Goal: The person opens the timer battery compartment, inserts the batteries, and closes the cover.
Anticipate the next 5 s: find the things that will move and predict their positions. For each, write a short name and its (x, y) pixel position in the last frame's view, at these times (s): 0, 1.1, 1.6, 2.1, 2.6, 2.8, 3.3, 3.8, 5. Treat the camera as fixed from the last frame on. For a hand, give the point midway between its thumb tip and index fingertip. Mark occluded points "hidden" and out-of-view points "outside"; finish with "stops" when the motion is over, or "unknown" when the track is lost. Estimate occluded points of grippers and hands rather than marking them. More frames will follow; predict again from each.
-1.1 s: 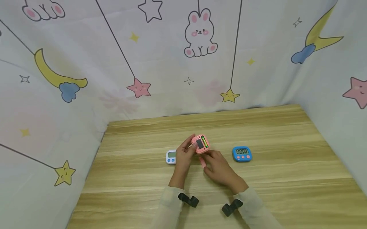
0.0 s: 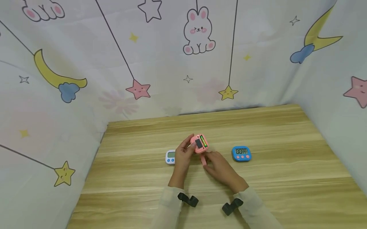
pink digital timer: (200, 144) (201, 145) (204, 147) (206, 148) stops
pink battery cover: (204, 160) (211, 147) (213, 146) (213, 148) stops
left hand: (191, 138) (193, 139) (197, 140) (199, 141) stops
right hand: (199, 158) (209, 145) stops

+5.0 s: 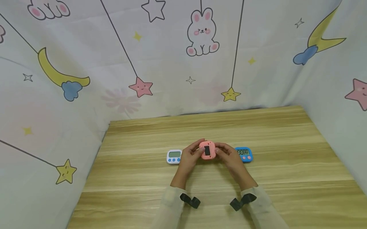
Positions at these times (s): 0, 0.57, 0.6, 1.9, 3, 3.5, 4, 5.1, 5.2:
pink digital timer: (208, 150) (207, 149) (206, 149) (205, 145) (212, 141) (213, 145) (211, 145) (210, 151) (210, 151)
left hand: (201, 143) (200, 142) (200, 142) (196, 139) (204, 143) (206, 144) (205, 146) (200, 150) (196, 150)

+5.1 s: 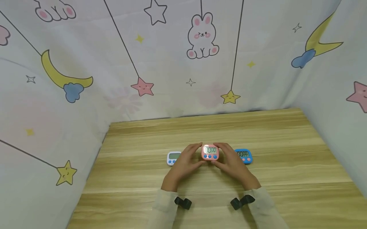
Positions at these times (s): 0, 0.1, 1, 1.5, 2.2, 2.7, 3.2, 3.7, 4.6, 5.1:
white digital timer: (174, 158) (174, 158) (176, 158) (176, 157) (177, 156) (178, 154) (183, 153) (195, 153) (203, 153) (206, 149)
left hand: (200, 151) (196, 151) (178, 154) (178, 155) (179, 154) (180, 152) (184, 150) (196, 150) (202, 153) (201, 150)

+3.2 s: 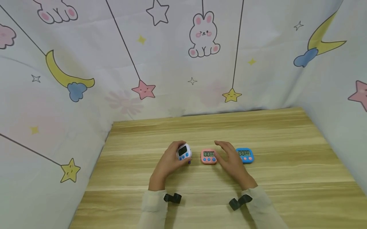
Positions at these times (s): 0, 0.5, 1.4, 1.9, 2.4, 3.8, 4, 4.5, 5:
white digital timer: (184, 152) (196, 153) (204, 152) (207, 149) (207, 150) (208, 155) stops
left hand: (185, 150) (197, 150) (203, 153) (202, 150) (201, 150) (205, 154) stops
right hand: (211, 147) (205, 149) (201, 151) (204, 149) (204, 151) (207, 148) stops

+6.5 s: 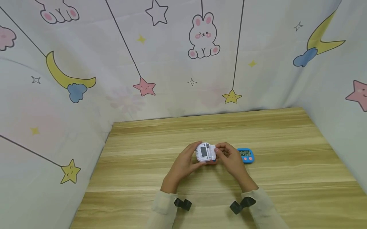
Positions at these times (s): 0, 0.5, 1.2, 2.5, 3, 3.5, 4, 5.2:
white digital timer: (204, 152) (197, 147) (195, 146) (193, 145) (190, 143) (189, 142) (186, 141) (185, 139)
white battery cover: (213, 152) (211, 154) (202, 178) stops
left hand: (200, 151) (193, 147) (191, 145) (189, 144) (186, 143) (185, 142) (184, 141) (182, 139)
right hand: (211, 148) (210, 150) (199, 173) (200, 174) (198, 172) (190, 161) (187, 157) (190, 155)

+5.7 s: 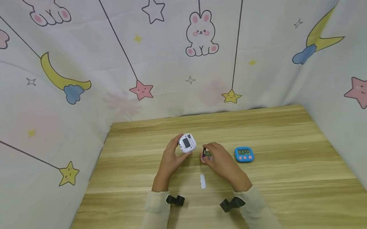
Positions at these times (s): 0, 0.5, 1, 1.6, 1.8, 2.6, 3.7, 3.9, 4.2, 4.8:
white digital timer: (188, 143) (193, 147) (195, 148) (196, 146) (196, 146) (198, 148) (199, 149) (198, 148) (196, 148) (194, 148)
black AAA battery: (204, 153) (200, 149) (200, 149) (201, 146) (201, 146) (202, 146) (203, 147) (202, 147) (201, 146) (199, 146)
left hand: (184, 143) (189, 147) (191, 148) (192, 146) (193, 146) (194, 148) (195, 149) (195, 148) (193, 147) (190, 148)
right hand: (200, 151) (196, 149) (196, 150) (200, 145) (200, 144) (200, 145) (201, 146) (199, 146) (198, 147) (195, 168)

